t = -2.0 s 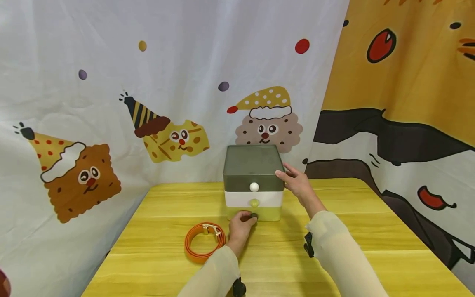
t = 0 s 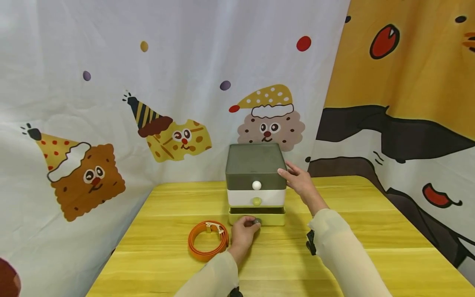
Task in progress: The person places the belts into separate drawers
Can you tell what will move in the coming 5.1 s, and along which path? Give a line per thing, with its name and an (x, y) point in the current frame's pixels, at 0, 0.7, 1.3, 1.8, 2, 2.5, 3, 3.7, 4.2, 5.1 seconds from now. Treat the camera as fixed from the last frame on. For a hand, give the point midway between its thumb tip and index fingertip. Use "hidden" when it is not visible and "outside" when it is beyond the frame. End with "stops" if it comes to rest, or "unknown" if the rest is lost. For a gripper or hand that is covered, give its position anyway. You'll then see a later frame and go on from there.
light green drawer with dark knob: (257, 217) (258, 220) (259, 223) (259, 226) (259, 227) (260, 229) stops
left hand: (260, 224) (262, 233) (262, 238) (262, 242) (263, 246) (263, 250) (262, 255) (257, 255) (244, 248) (219, 229)

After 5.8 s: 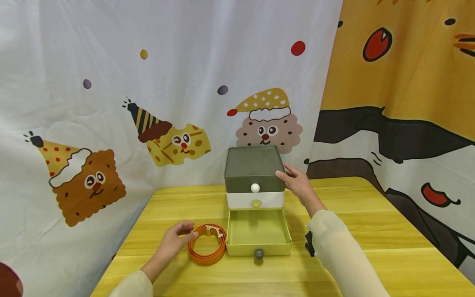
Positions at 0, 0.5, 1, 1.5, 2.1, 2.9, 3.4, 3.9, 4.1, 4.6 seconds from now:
coiled orange belt: (207, 244) (207, 244) (207, 244) (206, 244) (206, 244) (203, 239) (201, 237) (198, 230) (198, 227) (202, 225)
left hand: (197, 230) (192, 236) (193, 245) (195, 247) (195, 252) (192, 251) (191, 248) (189, 241) (189, 239) (192, 236)

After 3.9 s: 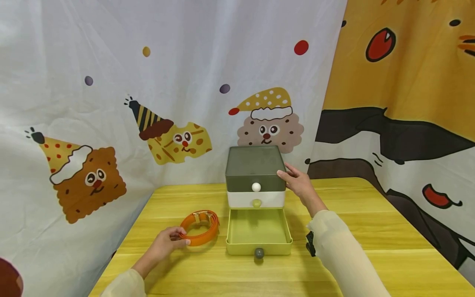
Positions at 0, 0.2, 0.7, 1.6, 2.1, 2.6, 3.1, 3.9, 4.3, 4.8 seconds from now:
coiled orange belt: (199, 229) (199, 226) (203, 223) (222, 225) (235, 226) (244, 226) (251, 227) (258, 225) stops
left hand: (189, 240) (189, 237) (192, 235) (210, 236) (221, 235) (231, 235) (239, 235) (248, 233) stops

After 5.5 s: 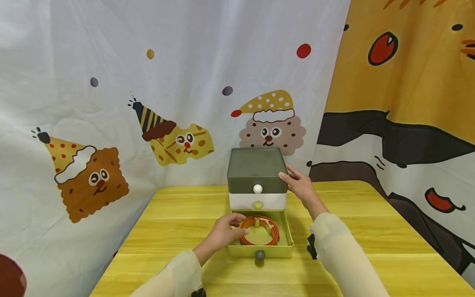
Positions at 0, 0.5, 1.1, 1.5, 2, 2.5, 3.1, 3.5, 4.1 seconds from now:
left hand: (249, 226) (248, 231) (249, 239) (252, 247) (256, 257) (259, 260) (263, 259) (262, 258) (262, 251)

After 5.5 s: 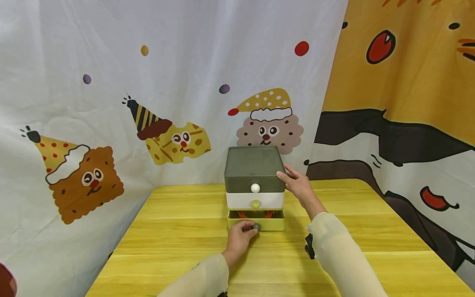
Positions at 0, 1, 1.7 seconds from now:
left hand: (258, 230) (257, 219) (254, 220)

